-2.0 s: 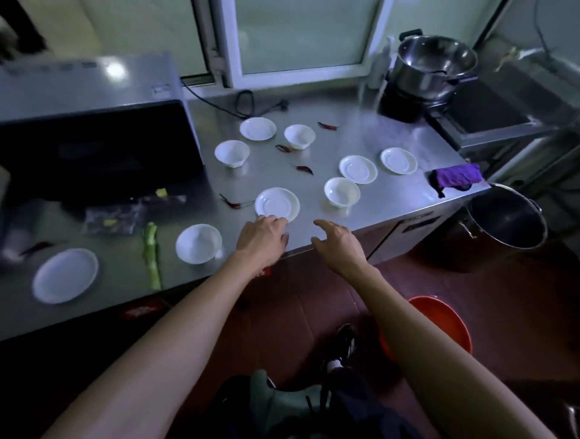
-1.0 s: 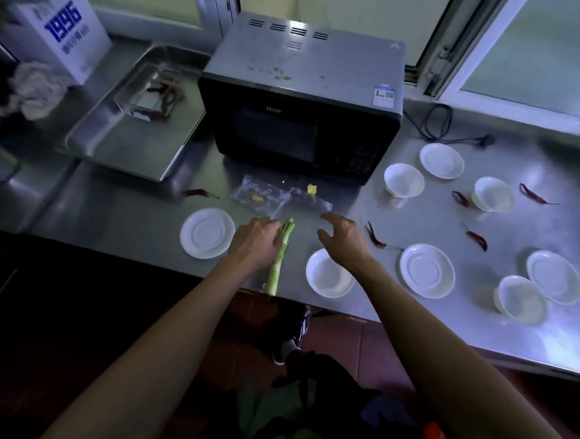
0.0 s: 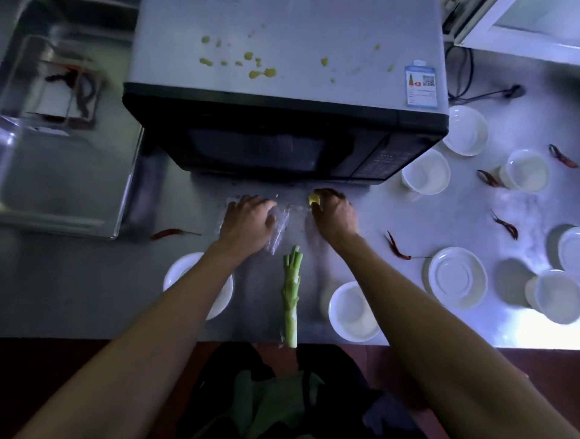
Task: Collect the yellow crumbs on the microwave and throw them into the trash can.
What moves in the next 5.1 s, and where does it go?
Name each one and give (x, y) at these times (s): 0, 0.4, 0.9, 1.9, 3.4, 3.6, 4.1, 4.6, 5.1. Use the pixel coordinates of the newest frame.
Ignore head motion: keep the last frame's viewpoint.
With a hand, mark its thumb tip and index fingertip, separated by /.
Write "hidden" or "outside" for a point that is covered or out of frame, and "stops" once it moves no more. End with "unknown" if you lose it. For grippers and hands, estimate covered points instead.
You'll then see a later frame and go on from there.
yellow crumb: (314, 198) (311, 199) (312, 204) (280, 227) (279, 199) (279, 198) (332, 244) (396, 299) (472, 366)
yellow crumb: (248, 224) (248, 224) (248, 224) (248, 224) (246, 214) (246, 213) (244, 215) (301, 225) (439, 323)
left hand: (269, 214)/(272, 202) (270, 201)/(274, 194) (260, 213)/(263, 211) (221, 226)/(221, 224) (245, 214)/(240, 213) (245, 215)/(240, 213) (244, 216)/(238, 213) (302, 225)/(300, 222) (439, 328)/(437, 319)
right hand: (317, 204)/(315, 195) (313, 202)/(311, 195) (314, 203)/(313, 199) (279, 228)/(274, 223) (281, 201)/(279, 202) (279, 200)/(278, 200) (285, 201)/(286, 197) (352, 244)/(349, 243) (474, 365)/(473, 365)

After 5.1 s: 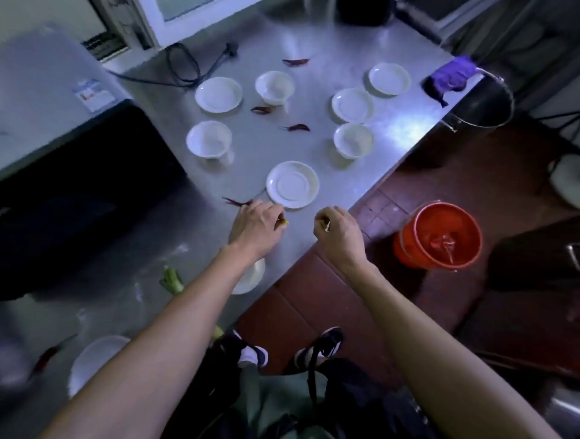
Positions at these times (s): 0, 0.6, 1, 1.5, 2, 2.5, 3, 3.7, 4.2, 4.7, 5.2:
yellow crumb: (326, 226) (423, 223) (478, 222) (537, 220) (516, 222) (484, 238) (451, 248) hidden hidden hidden hidden
yellow crumb: (283, 222) (459, 236) (508, 237) (504, 196) (488, 198) (475, 221) (449, 230) hidden hidden hidden hidden
left hand: (284, 224)/(279, 220) (458, 237)/(451, 228) (507, 238)/(503, 232) (504, 196)/(501, 194) (488, 198)/(484, 196) (475, 221)/(471, 220) (449, 231)/(447, 229) (450, 229)/(450, 228) (455, 223)/(452, 221) (488, 191)/(483, 189) (518, 168)/(508, 161)
right hand: (320, 224)/(320, 226) (499, 261)/(500, 262) (540, 272)/(541, 275) (530, 220)/(532, 219) (513, 222)/(512, 221) (484, 238)/(482, 237) (452, 248)/(450, 247) (451, 248)/(448, 246) (468, 238)/(463, 236) (511, 205)/(506, 204) (538, 188)/(533, 183)

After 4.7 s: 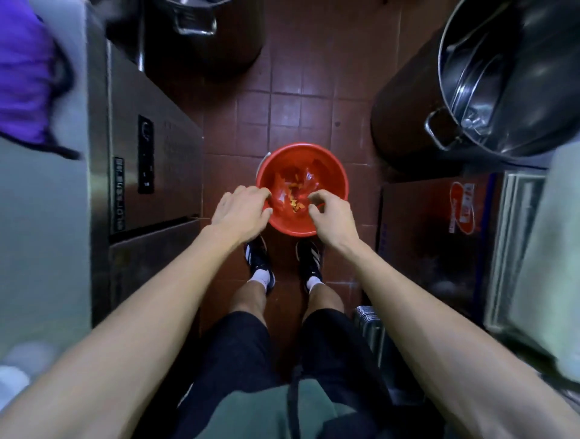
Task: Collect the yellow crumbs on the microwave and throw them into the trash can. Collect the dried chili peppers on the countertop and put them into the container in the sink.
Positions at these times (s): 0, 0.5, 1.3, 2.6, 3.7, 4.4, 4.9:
left hand: (271, 208)/(268, 196) (250, 240)/(236, 216) outside outside outside outside outside
right hand: (312, 206)/(308, 199) (305, 230)/(299, 210) outside outside outside outside outside

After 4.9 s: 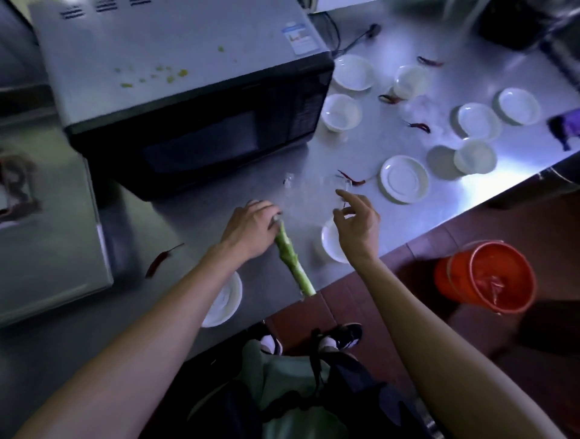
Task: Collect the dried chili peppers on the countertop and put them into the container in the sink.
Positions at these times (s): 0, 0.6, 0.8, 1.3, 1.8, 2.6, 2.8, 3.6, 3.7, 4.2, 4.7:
clear plastic wrapper: (314, 197) (521, 238) (571, 271) outside outside (575, 287) (554, 288) (511, 279) (506, 278) (493, 270) (514, 270)
left hand: (277, 223)/(279, 212) (460, 245)/(459, 232) (517, 266)/(516, 252) outside outside (570, 264)/(563, 262) (550, 268)/(543, 266) (504, 265)/(500, 264) (500, 264)/(496, 263) (490, 259)/(486, 259) (510, 265)/(505, 263)
right hand: (338, 212)/(336, 192) (548, 265)/(556, 246) outside outside outside outside (575, 306)/(571, 296) (521, 289)/(518, 282) (517, 288)/(514, 282) (497, 279)/(489, 272) (515, 282)/(511, 277)

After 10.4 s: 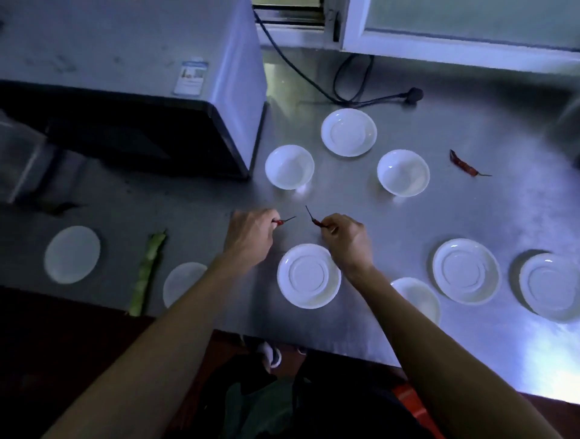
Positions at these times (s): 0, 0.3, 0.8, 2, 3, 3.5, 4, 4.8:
dried red chili pepper: (318, 223) (252, 229) (121, 287) outside outside outside outside outside
dried red chili pepper: (279, 221) (218, 239) (85, 309) outside outside outside (5, 97) (5, 97)
left hand: (270, 222)/(275, 223) (207, 243)/(215, 239) (70, 320)/(79, 312) outside outside outside outside outside
right hand: (328, 231)/(323, 227) (262, 234)/(258, 232) (132, 287)/(128, 283) outside outside outside outside outside

